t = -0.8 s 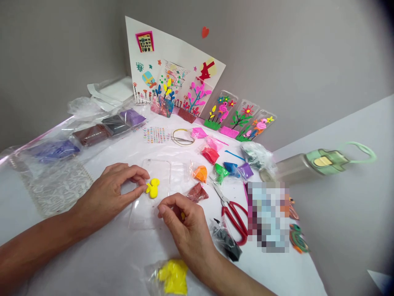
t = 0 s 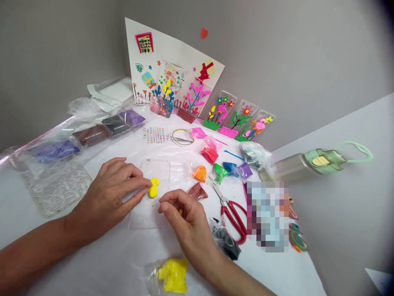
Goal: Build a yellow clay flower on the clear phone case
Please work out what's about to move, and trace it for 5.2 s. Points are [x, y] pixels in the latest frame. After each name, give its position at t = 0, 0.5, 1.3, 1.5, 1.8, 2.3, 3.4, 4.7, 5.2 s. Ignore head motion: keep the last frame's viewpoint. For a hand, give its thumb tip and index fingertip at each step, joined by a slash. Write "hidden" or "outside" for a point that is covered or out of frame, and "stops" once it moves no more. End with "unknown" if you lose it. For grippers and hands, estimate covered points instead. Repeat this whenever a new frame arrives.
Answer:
small yellow clay petal: [180, 212] [171, 211] [152, 209] [145, 212] [150, 213] [155, 211] [158, 211] [157, 214] [158, 210]
left hand: [145, 187]/[151, 187] [160, 222]/[163, 223] unknown
right hand: [163, 202]/[158, 205] [152, 225]/[152, 193] [165, 214]/[159, 209] [162, 219]/[158, 212] [151, 226]/[153, 211] [151, 224]/[152, 207] [154, 216]/[155, 211] [158, 213]/[156, 221] [156, 213]/[156, 216]

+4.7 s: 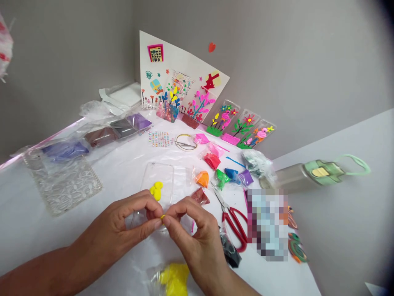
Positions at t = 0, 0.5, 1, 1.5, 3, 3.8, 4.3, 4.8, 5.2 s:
small yellow clay petal: [163, 217] [164, 213] [163, 213] [164, 216] [159, 206] [160, 208] [160, 211] [163, 217] [162, 221]
left hand: [163, 215]/[159, 225] [162, 212]/[158, 221] [161, 213]/[159, 221] [164, 217]/[160, 225] [159, 207]/[155, 213] [159, 205]/[157, 213] [158, 209]/[154, 217] [163, 216]/[157, 224] [164, 221]/[156, 231]
right hand: [165, 217]/[162, 225] [163, 216]/[162, 219] [164, 216]/[163, 225] [163, 218]/[161, 224] [164, 234]/[166, 201] [156, 234]/[162, 201] [153, 233]/[162, 200] [170, 214]/[165, 216] [166, 214]/[163, 227]

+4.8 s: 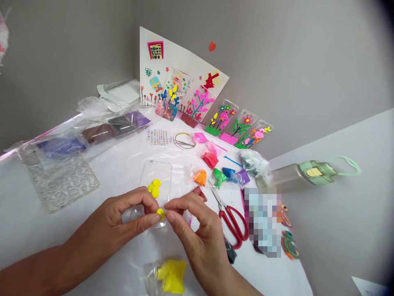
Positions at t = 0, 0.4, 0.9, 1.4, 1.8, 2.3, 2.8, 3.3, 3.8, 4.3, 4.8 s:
small yellow clay petal: [161, 214] [160, 218] [162, 216] [159, 210] [159, 211] [159, 209] [159, 210] [161, 209] [163, 207] [161, 208] [173, 201]
left hand: [160, 213]/[154, 221] [162, 218]/[154, 227] [161, 214]/[154, 223] [158, 209]/[153, 215] [159, 208]/[154, 217] [158, 206]/[154, 215] [161, 210]/[158, 217] [160, 208]/[159, 213] [159, 209]/[156, 212] [160, 209]/[155, 215] [139, 183]/[140, 184]
right hand: [168, 211]/[163, 212] [164, 211]/[161, 223] [166, 208]/[161, 219] [168, 213]/[161, 218] [170, 213]/[162, 219] [168, 213]/[163, 220] [162, 212]/[161, 219] [162, 214]/[162, 213] [162, 212]/[162, 209] [162, 212]/[160, 207] [171, 204]/[170, 203]

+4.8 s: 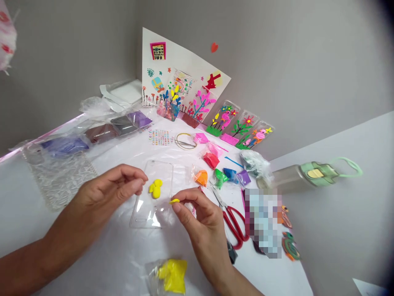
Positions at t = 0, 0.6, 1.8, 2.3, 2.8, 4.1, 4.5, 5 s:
small yellow clay petal: [175, 201] [167, 208] [163, 209] [163, 214] [162, 215] [159, 209] [159, 213] [157, 212]
left hand: [141, 182]/[142, 183] [159, 201]/[157, 207] [162, 208]/[154, 215] [164, 208]/[157, 220] [163, 208]/[159, 214] [156, 205]/[154, 208] [158, 206]/[156, 206] [158, 204]/[160, 206]
right hand: [173, 204]/[172, 203] [165, 208]/[165, 206] [165, 207]/[164, 207] [163, 208]/[162, 214] [164, 207]/[163, 216] [263, 202]/[256, 194] [268, 216]/[264, 204] [248, 201]/[244, 190]

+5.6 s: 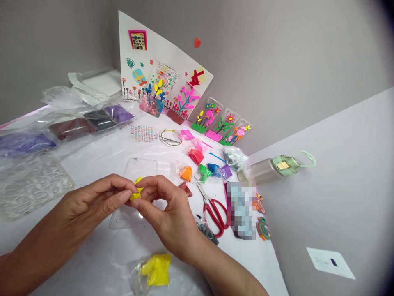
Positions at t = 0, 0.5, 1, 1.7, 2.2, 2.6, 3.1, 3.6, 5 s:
left hand: [131, 196]/[131, 193] [138, 198]/[135, 201] [137, 199]/[133, 204] [140, 201]/[135, 208] [137, 196]/[135, 204] [136, 194]/[134, 201] [137, 194]/[138, 202] [137, 194]/[139, 203] [132, 186]/[132, 197]
right hand: [125, 197]/[131, 189] [133, 190]/[139, 193] [137, 189]/[138, 193] [140, 186]/[137, 200] [139, 186]/[135, 195] [130, 195]/[136, 199] [134, 190]/[139, 199] [133, 192]/[139, 201] [134, 195]/[130, 200]

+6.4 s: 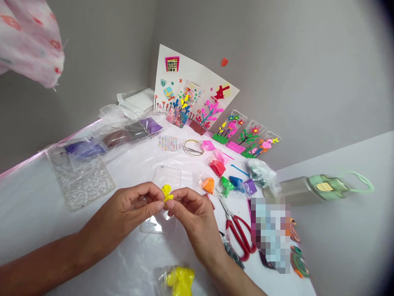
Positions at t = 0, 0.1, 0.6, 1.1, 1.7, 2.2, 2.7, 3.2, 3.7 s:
small yellow clay petal: [169, 198] [169, 197] [176, 192] [173, 191] [173, 195] stops
left hand: [168, 199]/[163, 208] [167, 199]/[161, 207] [156, 188]/[154, 190] [155, 198]/[158, 197] [154, 200]/[160, 198] stops
right hand: [163, 202]/[165, 202] [164, 201]/[166, 202] [175, 192]/[175, 192] [172, 192]/[176, 187] [173, 195]/[173, 192] stops

